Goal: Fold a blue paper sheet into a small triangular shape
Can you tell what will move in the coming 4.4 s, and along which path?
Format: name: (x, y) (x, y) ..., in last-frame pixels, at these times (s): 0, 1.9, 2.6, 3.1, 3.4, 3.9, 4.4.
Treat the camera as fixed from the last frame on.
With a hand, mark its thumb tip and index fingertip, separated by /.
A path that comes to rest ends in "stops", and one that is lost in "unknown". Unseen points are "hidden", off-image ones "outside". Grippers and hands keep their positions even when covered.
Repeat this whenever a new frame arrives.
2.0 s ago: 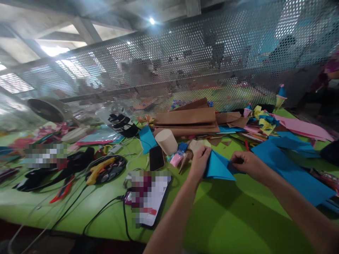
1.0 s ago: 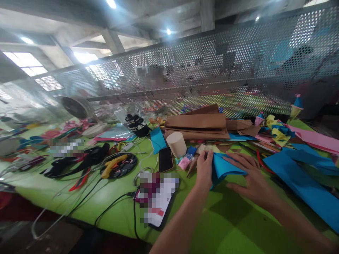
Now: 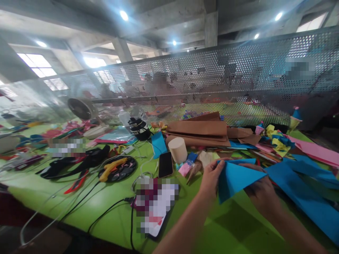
folded blue paper triangle: (235, 178) (229, 175) (244, 183) (249, 190) (245, 183) (232, 177) (232, 177)
left hand: (226, 161)/(229, 160) (218, 157)/(217, 158) (229, 163)/(232, 165) (234, 168)/(238, 170) (229, 164)/(232, 167) (219, 158)/(222, 160) (221, 159)/(223, 159)

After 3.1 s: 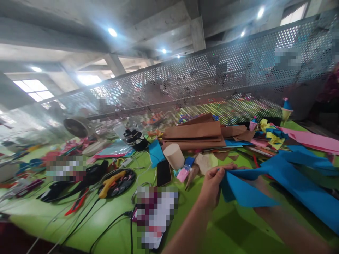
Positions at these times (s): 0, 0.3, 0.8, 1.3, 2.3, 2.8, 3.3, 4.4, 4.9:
folded blue paper triangle: (244, 188) (238, 182) (227, 177) (227, 177) (234, 196) (236, 199) (237, 199) (233, 189) (229, 184)
left hand: (225, 169)/(231, 170) (221, 165)/(225, 167) (213, 160)/(216, 161) (214, 160)/(218, 160) (230, 170)/(234, 171) (232, 172)/(235, 166) (230, 171)/(235, 167) (220, 165)/(218, 174) (217, 163)/(214, 173)

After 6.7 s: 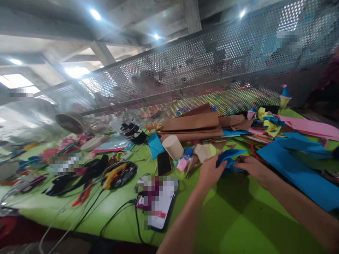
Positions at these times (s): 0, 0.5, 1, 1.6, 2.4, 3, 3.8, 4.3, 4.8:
folded blue paper triangle: (229, 159) (238, 168) (239, 166) (239, 167) stops
left hand: (226, 162)/(223, 151) (237, 179)/(230, 156) (231, 171)/(232, 160) (231, 176)/(231, 160) (232, 176)/(233, 160) stops
right hand: (232, 165)/(237, 168) (250, 178)/(245, 166) (241, 186)/(235, 177) (240, 187)/(234, 177) (259, 187)/(249, 180) (259, 184)/(253, 181) (272, 192)/(259, 185) (269, 194)/(257, 184) (272, 193)/(266, 186)

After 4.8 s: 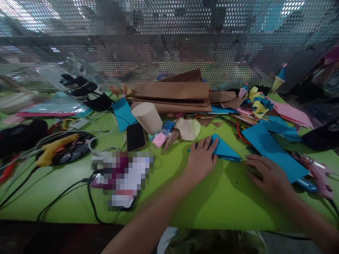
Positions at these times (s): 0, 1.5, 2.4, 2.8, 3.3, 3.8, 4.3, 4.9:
folded blue paper triangle: (223, 148) (212, 142) (210, 143) (209, 144) (205, 142) (204, 141) (203, 144) (205, 149)
left hand: (215, 153)/(217, 139) (208, 141)/(207, 138) (209, 139)/(214, 131) (203, 135)/(207, 134) (197, 132)/(194, 139) (196, 130)/(195, 137) (198, 130)/(196, 136) (201, 134)/(197, 142)
right hand: (247, 170)/(244, 163) (225, 143)/(227, 141) (212, 138)/(211, 140) (211, 134)/(212, 132) (218, 132)/(217, 135) (222, 129)/(220, 135) (219, 136)/(221, 140) (214, 148)/(215, 147)

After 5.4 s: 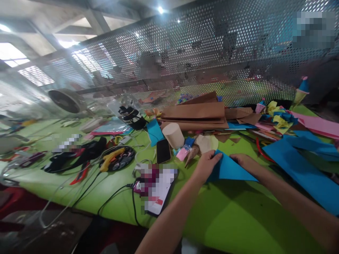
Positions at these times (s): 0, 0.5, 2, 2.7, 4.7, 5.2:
folded blue paper triangle: (228, 169) (228, 169) (233, 177) (231, 154) (242, 164) (241, 164)
left hand: (223, 153)/(215, 161) (226, 157)/(218, 161) (225, 165)/(222, 163) (220, 155)/(217, 155) (227, 165)/(232, 164) (224, 165)/(232, 163)
right hand: (230, 166)/(229, 168) (227, 168)/(228, 169) (240, 160)/(242, 160) (240, 156)/(235, 149) unknown

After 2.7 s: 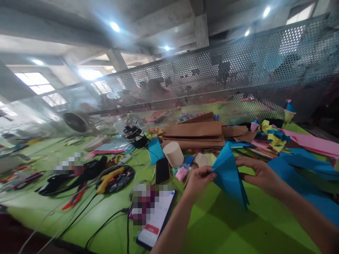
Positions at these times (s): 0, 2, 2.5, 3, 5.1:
folded blue paper triangle: (229, 174) (241, 185) (239, 184) (242, 187) (238, 196)
left hand: (218, 174)/(216, 175) (226, 185)/(230, 184) (223, 185)/(230, 183) (224, 187)/(233, 186) (225, 189)/(236, 186)

